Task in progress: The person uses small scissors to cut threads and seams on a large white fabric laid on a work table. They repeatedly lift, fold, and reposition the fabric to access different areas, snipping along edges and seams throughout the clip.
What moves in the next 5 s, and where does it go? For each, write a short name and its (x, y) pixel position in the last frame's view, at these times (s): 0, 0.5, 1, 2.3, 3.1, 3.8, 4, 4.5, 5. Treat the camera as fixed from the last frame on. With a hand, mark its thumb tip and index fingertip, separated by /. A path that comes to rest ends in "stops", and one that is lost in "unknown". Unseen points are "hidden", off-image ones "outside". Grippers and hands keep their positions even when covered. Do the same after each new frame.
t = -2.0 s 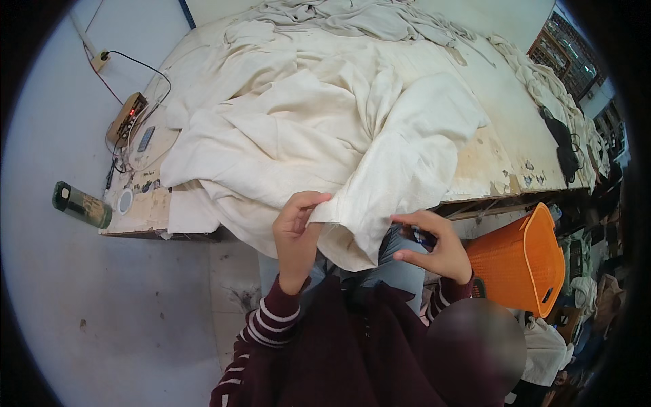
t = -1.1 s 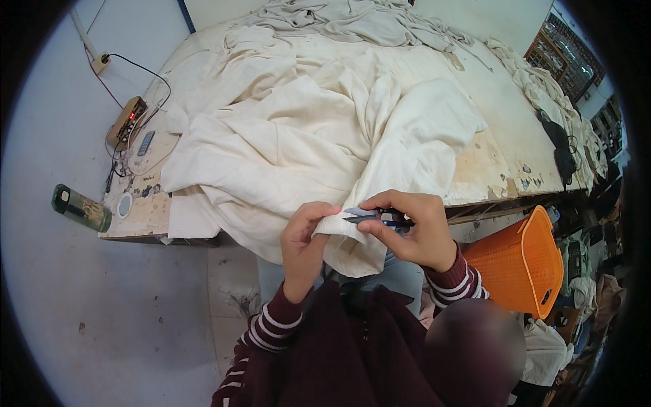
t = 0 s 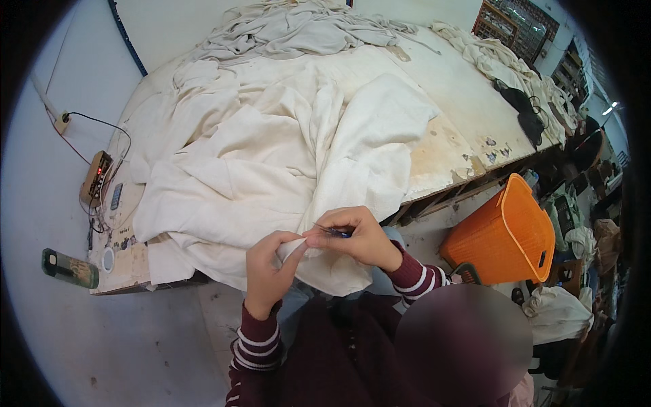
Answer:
white shirt: (290, 168) (281, 172) (279, 176) (259, 174) (261, 180) stops
small blue and black thread scissors: (334, 232) (357, 230) (353, 227) (424, 180) (336, 208) (346, 212) (346, 212) (343, 197) (333, 216)
left hand: (302, 245)/(299, 241) (311, 238)/(310, 242) (313, 239)/(312, 242) (276, 289)/(255, 282) (308, 221)/(304, 211) (302, 218)/(293, 207) (318, 232)/(303, 213) (317, 236)/(302, 221) (317, 235)/(302, 221)
right hand: (311, 246)/(311, 242) (345, 240)/(340, 221) (341, 235)/(343, 226) (405, 182)/(400, 156) (315, 213)/(316, 205) (332, 215)/(335, 205) (327, 219)/(321, 204) (324, 201)/(324, 192) (325, 223)/(328, 207)

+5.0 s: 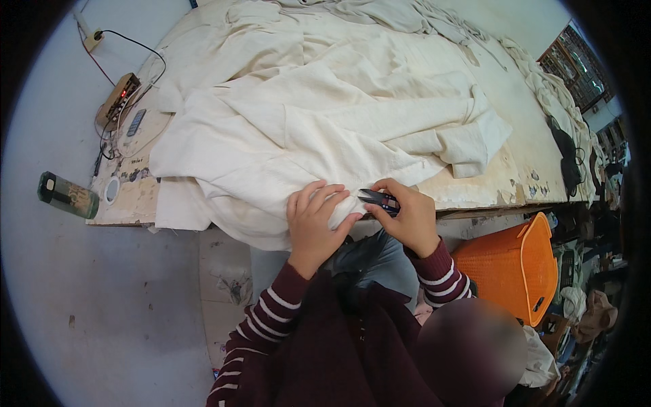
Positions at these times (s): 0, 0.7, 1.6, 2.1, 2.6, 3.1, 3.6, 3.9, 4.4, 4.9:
white shirt: (310, 140) (310, 142) (312, 142) (306, 147) (302, 152) (301, 157) (299, 153) (299, 151) (298, 149) (292, 152)
small blue and black thread scissors: (379, 199) (381, 199) (376, 197) (398, 184) (384, 219) (340, 279) (351, 256) (338, 255) (328, 257) (318, 280)
left hand: (356, 215)/(344, 196) (350, 207)/(345, 195) (350, 206)/(346, 194) (308, 234)/(305, 226) (298, 254)/(297, 244) (298, 265)/(294, 246) (304, 259)/(299, 243) (305, 258)/(301, 243) stops
right hand: (369, 204)/(377, 189) (365, 207)/(373, 189) (364, 204)/(376, 193) (380, 189)/(388, 171) (375, 224)/(359, 202) (328, 268)/(317, 256) (339, 266)/(341, 246) (340, 263)/(337, 247) (338, 263)/(333, 248) (330, 268)/(305, 260)

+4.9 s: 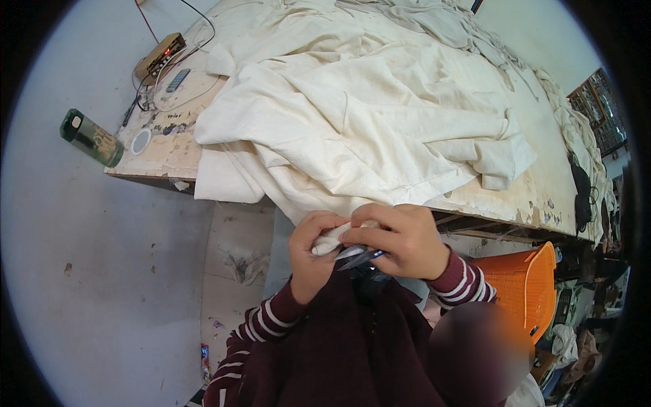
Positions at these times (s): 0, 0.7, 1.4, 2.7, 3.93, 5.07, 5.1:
white shirt: (351, 129) (351, 131) (353, 132) (361, 124) (374, 127) (358, 132) (358, 132)
small blue and black thread scissors: (358, 255) (374, 252) (368, 246) (488, 166) (405, 178) (401, 184) (399, 183)
left hand: (344, 238)/(346, 222) (341, 229)/(341, 214) (336, 233)/(339, 213) (260, 145)/(270, 153) (382, 191)/(379, 152) (378, 164)/(375, 165) (378, 164)/(376, 165)
right hand: (368, 247)/(351, 233) (353, 258)/(363, 236) (348, 249)/(356, 231) (472, 160)/(470, 155) (389, 177)/(388, 165) (392, 188)/(400, 178) (390, 188)/(398, 177)

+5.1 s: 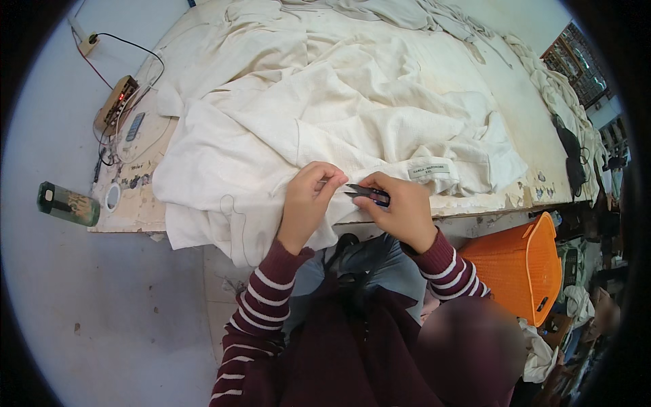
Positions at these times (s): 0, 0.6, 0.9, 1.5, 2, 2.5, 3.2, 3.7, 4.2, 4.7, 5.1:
white shirt: (315, 148) (320, 148) (325, 146) (324, 146) (317, 143) (315, 144) (333, 143) (350, 143) (360, 147) (361, 156) (361, 157)
small blue and black thread scissors: (368, 193) (374, 218) (388, 213) (365, 227) (357, 218) (357, 220) (448, 199) (440, 196) (441, 198) (448, 217) (430, 222)
left hand: (342, 177)/(340, 178) (342, 214)/(350, 195) (331, 202)/(326, 195) (314, 187)/(322, 191) (317, 187)/(325, 190) (316, 187)/(325, 188) (293, 193)/(292, 189) (382, 191)/(378, 164) (377, 199)/(375, 169) (388, 195)/(390, 196) (389, 195)/(392, 195)
right hand: (359, 201)/(367, 187) (369, 222)/(370, 206) (366, 216)/(365, 208) (342, 231)/(352, 216) (340, 220)/(349, 211) (341, 218)/(352, 207) (435, 199)/(439, 173) (425, 195)/(430, 170) (422, 199)/(421, 176) (433, 224)/(440, 196) (429, 229)/(433, 214)

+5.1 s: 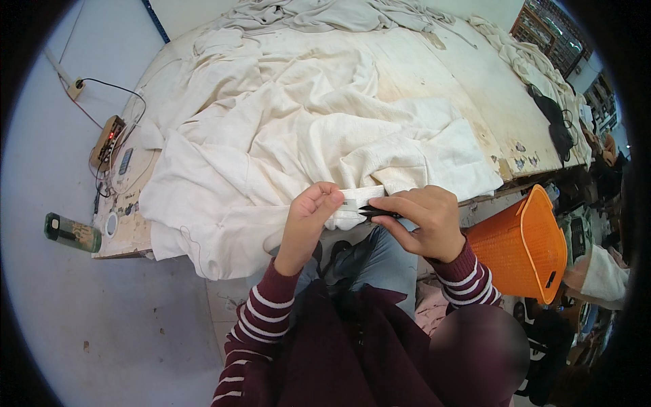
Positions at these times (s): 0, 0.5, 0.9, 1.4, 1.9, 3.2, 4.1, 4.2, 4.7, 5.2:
small blue and black thread scissors: (379, 212) (395, 206) (432, 203) (376, 235) (391, 221) (382, 223) (391, 216) (389, 219) (381, 216) (416, 200)
left hand: (336, 193)/(342, 193) (335, 191)/(344, 193) (333, 187)/(342, 190) (333, 190)/(339, 190) (331, 190)/(339, 190) (328, 189)/(338, 192) (326, 192)/(336, 193) (325, 191)/(336, 193) (325, 191)/(339, 193) (335, 228)/(323, 213)
right hand: (381, 218)/(379, 203) (383, 211)/(377, 196) (402, 209)/(400, 187) (379, 221)/(361, 210) (372, 231)/(379, 204) (364, 221)/(365, 205) (372, 223)/(377, 205) (369, 226)/(374, 208) (365, 221)/(371, 199) (394, 215)/(382, 185)

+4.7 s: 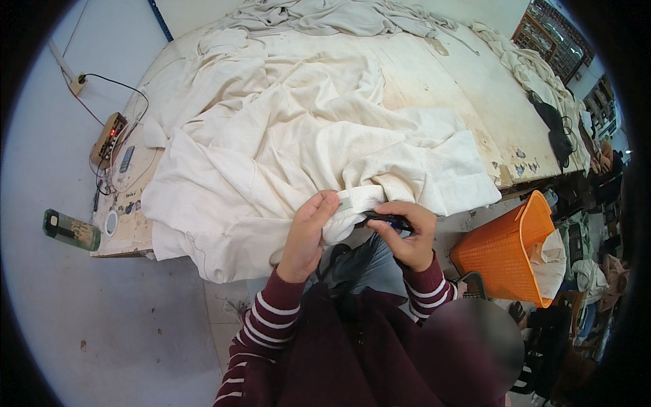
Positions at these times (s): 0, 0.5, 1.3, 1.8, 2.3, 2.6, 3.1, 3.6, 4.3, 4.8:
small blue and black thread scissors: (387, 220) (421, 205) (378, 241) (394, 231) (371, 236) (416, 218) (427, 160) (462, 120) (409, 194) (402, 192)
left hand: (332, 194)/(344, 196) (341, 231)/(329, 216) (337, 223)/(331, 215) (327, 220)/(337, 213) (333, 230)/(339, 219) (306, 220)/(314, 213) (336, 198)/(335, 167) (329, 184)/(341, 169) (329, 187)/(344, 173) (328, 190)/(342, 176)
right hand: (370, 225)/(377, 203) (399, 219)/(388, 190) (368, 241)/(354, 226) (371, 248)/(374, 209) (357, 239)/(365, 222) (386, 215)/(399, 185) (404, 172)/(402, 163) (439, 119)/(439, 109) (386, 196)/(399, 177) (382, 193)/(392, 177)

